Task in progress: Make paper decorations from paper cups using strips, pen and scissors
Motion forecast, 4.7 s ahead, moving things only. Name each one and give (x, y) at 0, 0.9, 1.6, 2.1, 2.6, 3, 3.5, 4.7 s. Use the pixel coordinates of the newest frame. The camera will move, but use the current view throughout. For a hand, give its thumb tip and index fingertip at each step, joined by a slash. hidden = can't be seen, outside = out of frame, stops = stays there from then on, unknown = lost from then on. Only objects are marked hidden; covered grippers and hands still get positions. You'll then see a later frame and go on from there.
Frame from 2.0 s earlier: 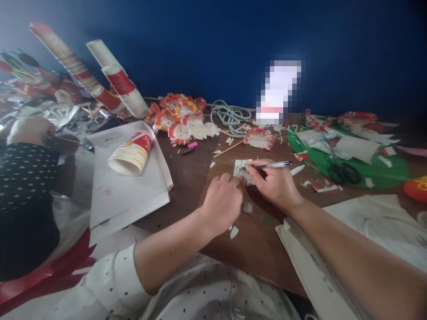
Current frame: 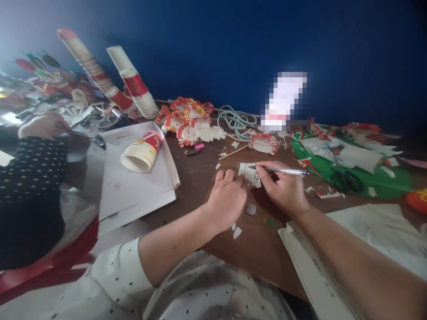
silver and black pen: (284, 171) (289, 167) (282, 159) (276, 162) (273, 163) (273, 164) (273, 163) (269, 168)
left hand: (241, 191)/(244, 186) (245, 191)/(247, 191) stops
right hand: (258, 168)/(254, 166) (265, 164)/(261, 163) (260, 158)/(256, 158) (255, 162)/(252, 162) (255, 163)/(252, 162) (254, 164)/(251, 163) (254, 164)/(251, 165) (251, 167)/(248, 168)

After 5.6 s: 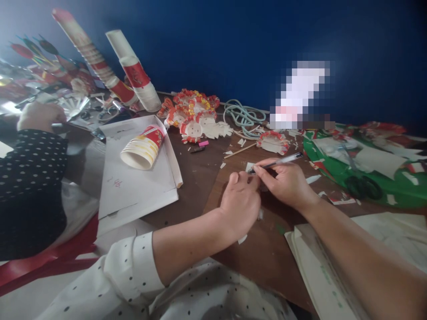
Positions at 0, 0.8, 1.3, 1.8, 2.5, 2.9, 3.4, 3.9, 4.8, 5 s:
silver and black pen: (277, 163) (295, 165) (318, 176) (291, 199) (272, 202) (272, 201) (275, 204) (283, 175) (278, 172) (277, 174)
white paper cup piece: (252, 171) (256, 174) (257, 178) (257, 177) (256, 176) (255, 174) (255, 175) (252, 180) stops
left hand: (253, 195)/(252, 190) (254, 190)/(254, 184) (234, 187)/(258, 164) unknown
right hand: (257, 167)/(253, 170) (270, 166)/(266, 168) (280, 173)/(276, 176) (264, 190)/(259, 186) (257, 198)/(243, 193) (257, 198)/(243, 193) (258, 196)/(247, 190) (260, 175)/(257, 170) (257, 174)/(253, 171) (257, 174)/(252, 172)

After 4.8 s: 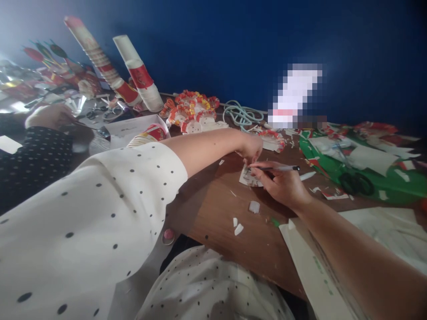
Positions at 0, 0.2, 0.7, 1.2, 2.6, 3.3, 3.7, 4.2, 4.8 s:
silver and black pen: (274, 168) (273, 169) (273, 171) (275, 171) (276, 170) (294, 162) (293, 160) (290, 165) (282, 172)
left hand: (247, 168)/(252, 166) (247, 168)/(253, 167) (250, 170)/(253, 166) (249, 170)/(252, 166) (247, 168)/(255, 166) (247, 168)/(251, 167) (247, 167)/(248, 164) (246, 158)/(237, 164) (247, 163)/(242, 168)
right hand: (254, 170)/(251, 168) (254, 170)/(250, 168) (253, 172)/(249, 170) (254, 172)/(249, 172) (255, 172)/(252, 172) (269, 159)/(264, 160) (292, 154)/(286, 142) (287, 155)/(281, 146) (276, 161)/(269, 156)

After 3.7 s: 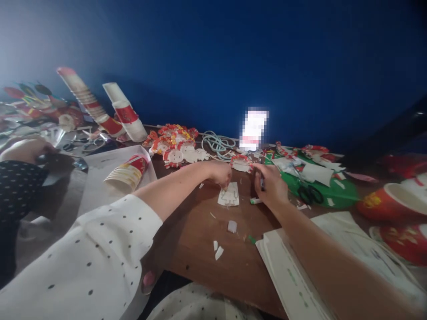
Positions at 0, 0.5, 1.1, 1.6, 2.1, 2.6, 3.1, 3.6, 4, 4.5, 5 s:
silver and black pen: (261, 180) (258, 184) (253, 190) (255, 186) (259, 185) (265, 183) (265, 181) (263, 183) stops
white paper cup piece: (229, 194) (228, 193) (232, 194) (233, 189) (236, 174) (241, 173) (234, 165) (237, 167) stops
left hand: (225, 189)/(225, 185) (222, 180)/(216, 186) (224, 184)/(221, 189) (229, 178)/(226, 181) (228, 168)/(227, 171) (234, 180)/(232, 177) (227, 175)/(227, 173) stops
right hand: (258, 174)/(253, 165) (254, 176)/(249, 168) (247, 181)/(242, 177) (246, 177)/(246, 173) (243, 178)/(246, 169) (250, 174)/(253, 166) (252, 173)/(255, 165) (249, 175)/(251, 167) stops

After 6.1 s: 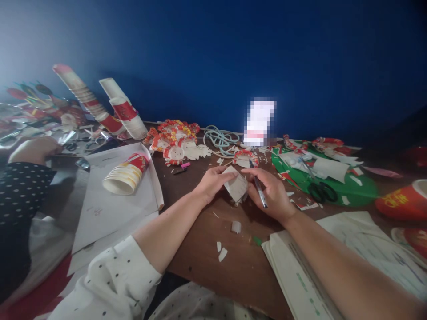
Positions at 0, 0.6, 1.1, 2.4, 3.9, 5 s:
silver and black pen: (259, 187) (268, 185) (270, 190) (264, 188) (268, 186) (261, 172)
white paper cup piece: (235, 183) (231, 175) stops
left hand: (240, 173)/(237, 174) (236, 169)/(232, 170) stops
right hand: (247, 184)/(242, 172) (257, 175)/(251, 160) (250, 180)/(244, 175) (248, 180)/(244, 174) (252, 177)/(248, 169) (324, 193)/(321, 188)

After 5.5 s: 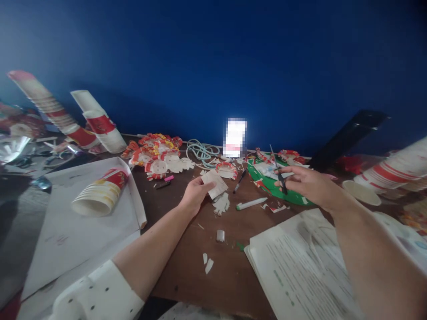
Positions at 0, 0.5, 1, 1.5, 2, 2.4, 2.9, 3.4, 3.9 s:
white paper cup piece: (214, 184) (223, 165) (226, 169) (232, 163) (231, 163) (230, 160) (229, 161) (232, 160) (234, 161)
black-handled scissors: (268, 176) (249, 164) (244, 171) (249, 169) (249, 168) (250, 168) (249, 168) stops
left hand: (220, 183)/(216, 178) (225, 165)/(222, 159) (228, 168)/(225, 164) (228, 165)/(223, 168) (227, 165)/(222, 166) (225, 167)/(222, 165) (224, 168)/(222, 167) (226, 169)/(225, 166) (227, 170)/(227, 166)

